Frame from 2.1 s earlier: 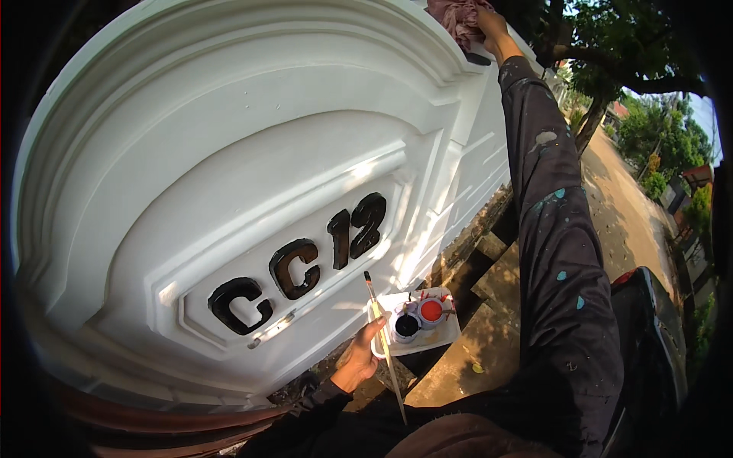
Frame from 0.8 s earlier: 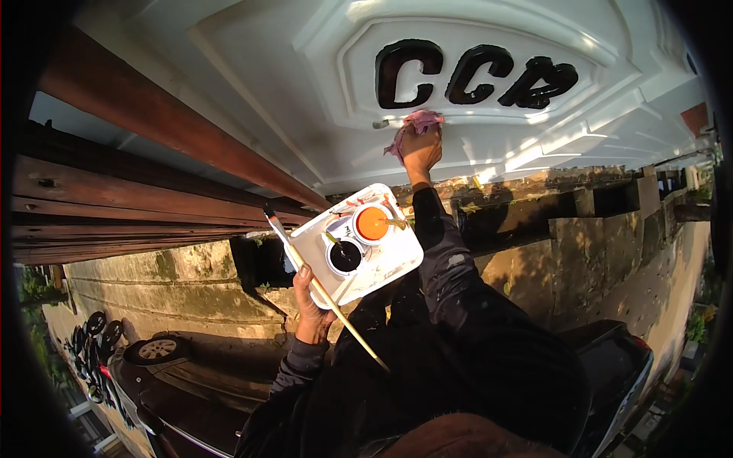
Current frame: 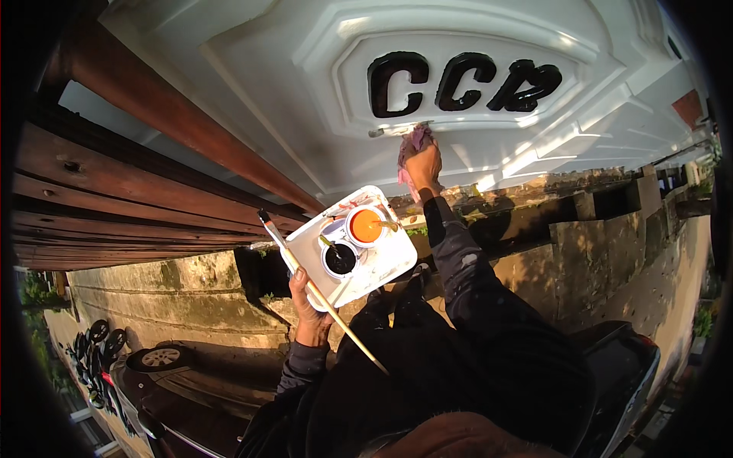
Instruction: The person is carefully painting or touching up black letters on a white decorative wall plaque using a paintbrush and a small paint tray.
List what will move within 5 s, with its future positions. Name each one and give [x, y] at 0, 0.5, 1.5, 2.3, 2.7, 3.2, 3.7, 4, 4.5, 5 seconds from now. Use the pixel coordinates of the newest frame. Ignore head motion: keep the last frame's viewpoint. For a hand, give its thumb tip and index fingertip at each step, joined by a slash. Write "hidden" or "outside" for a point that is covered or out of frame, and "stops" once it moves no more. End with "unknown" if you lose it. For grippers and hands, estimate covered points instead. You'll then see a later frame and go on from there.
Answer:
pink cloth rag: [412, 147] [408, 233] hidden hidden hidden hidden hidden hidden hidden hidden
long wooden paintbrush: [317, 293] [319, 289] [335, 297] [328, 287] [325, 286] [334, 279] [389, 273] [431, 271] [568, 251] [514, 167]
white tray with black and orange paint pots: [350, 247] [348, 238] [357, 238] [360, 239] [360, 238] [374, 242] [429, 240] [467, 239] [464, 239] [419, 188]
left hand: [297, 270]/[311, 253] [294, 262]/[311, 241] [310, 261]/[330, 236] [305, 248]/[327, 233] [305, 247]/[327, 230] [321, 244]/[345, 228] [380, 230]/[406, 226] [419, 225]/[444, 225] [428, 229]/[445, 226] [387, 175]/[401, 177]
right hand: [409, 142]/[419, 140] [418, 206]/[423, 206] unknown

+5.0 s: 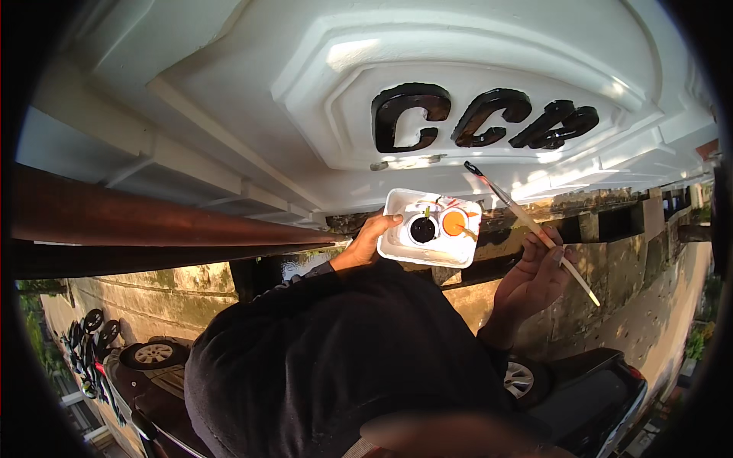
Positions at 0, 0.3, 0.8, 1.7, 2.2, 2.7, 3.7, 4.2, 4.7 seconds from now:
long wooden paintbrush: [538, 231] [541, 206] [517, 250] [506, 207] [534, 244] [558, 243] [543, 203] [534, 210] [513, 165]
white tray with black and orange paint pots: [429, 228] [424, 207] [422, 210] [386, 215] [430, 217] [454, 216] [455, 202] [436, 198] [408, 203]
left hand: [396, 215]/[410, 212] [390, 200]/[403, 190] [386, 204]/[394, 199] [350, 212]/[363, 204] [395, 207]/[409, 204] [421, 210]/[429, 204] [421, 199]/[430, 196] [403, 199]/[410, 196] [377, 209]/[380, 197]
right hand: [567, 251]/[566, 237] [545, 208]/[557, 198] [488, 222]/[509, 228] [472, 200]/[489, 193] [495, 233]/[512, 227] [509, 231]/[523, 227] [527, 200]/[536, 199] [502, 208]/[517, 205] [496, 159]/[502, 157]

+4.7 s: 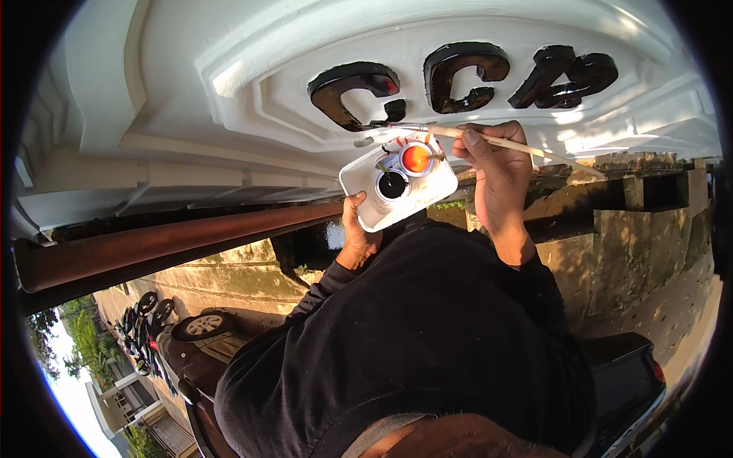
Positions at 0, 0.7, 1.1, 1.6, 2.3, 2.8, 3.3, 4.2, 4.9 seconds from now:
long wooden paintbrush: [498, 141] [483, 127] [475, 115] [492, 113] [481, 112] [473, 111] [479, 107] [482, 109] [501, 117]
right hand: [474, 135]/[485, 131] [414, 120]/[427, 113] [400, 115]/[410, 106] [417, 109]/[433, 100] [403, 114]/[412, 105] [396, 114]/[407, 105] [395, 108]/[405, 102] [399, 107]/[411, 99] [417, 104]/[432, 99]

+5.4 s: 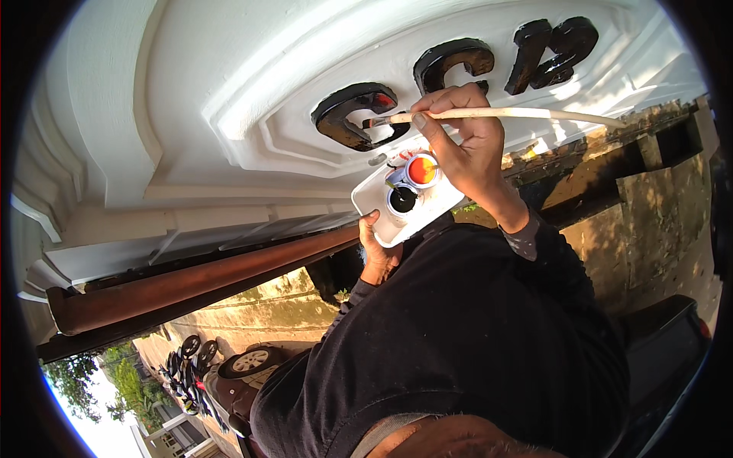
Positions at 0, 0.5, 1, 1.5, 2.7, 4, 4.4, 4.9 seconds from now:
long wooden paintbrush: [495, 112] [494, 125] [481, 122] [482, 117] [470, 112] [486, 112] [503, 122] [466, 142]
right hand: [418, 116]/[429, 108] [428, 127]/[438, 122] [412, 129]/[420, 124] [410, 127]/[418, 120] [398, 125]/[406, 118] [407, 120]/[417, 112] [433, 123]/[447, 115] [404, 142]/[411, 136]

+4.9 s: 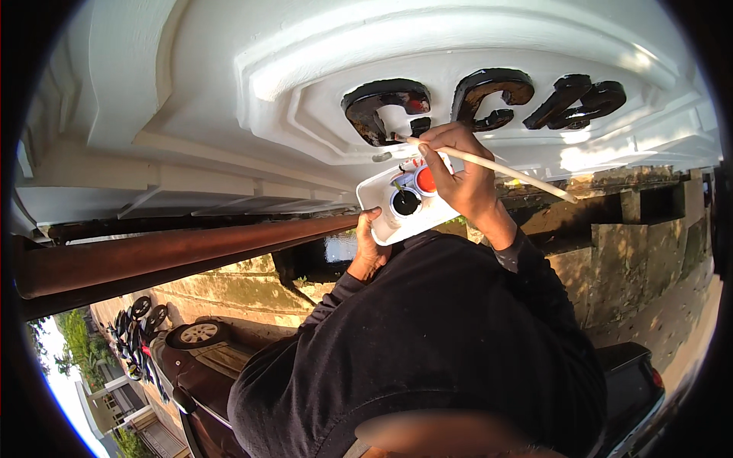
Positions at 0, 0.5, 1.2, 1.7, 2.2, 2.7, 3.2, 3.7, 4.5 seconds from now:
long wooden paintbrush: [487, 164] [484, 149] [483, 162] [489, 182] [479, 175] [498, 158] [488, 153] [500, 159] [504, 179]
right hand: [426, 148]/[436, 145] [424, 142]/[432, 139] [427, 150]/[437, 147] [424, 160]/[437, 155] [420, 153]/[432, 152] [432, 143]/[442, 141] [428, 140]/[439, 140] [436, 144]/[447, 141] [442, 160]/[452, 159]

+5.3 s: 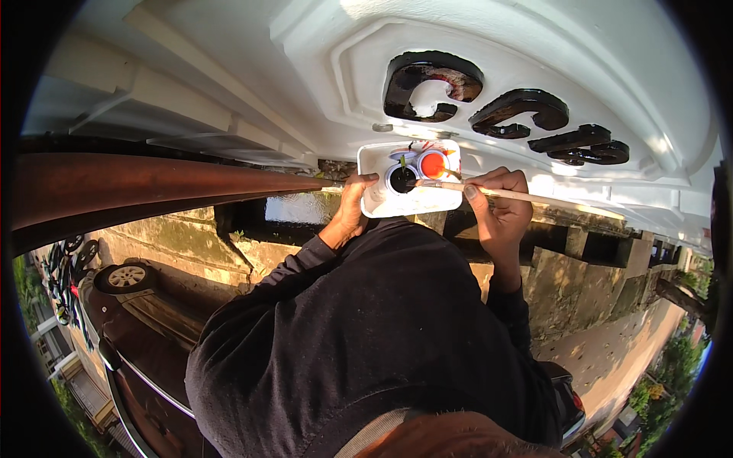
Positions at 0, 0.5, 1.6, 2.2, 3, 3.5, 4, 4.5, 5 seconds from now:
long wooden paintbrush: [515, 196] [498, 190] [479, 197] [480, 197] [476, 199] [487, 195] [487, 208] [481, 203] [451, 211]
right hand: [469, 187]/[485, 185] [484, 183]/[492, 185] [442, 156]/[451, 154] [440, 152]/[448, 153] [436, 150]/[444, 151] [441, 149]/[450, 150] [448, 157]/[458, 159] [440, 155]/[449, 156] [437, 161]/[439, 160]

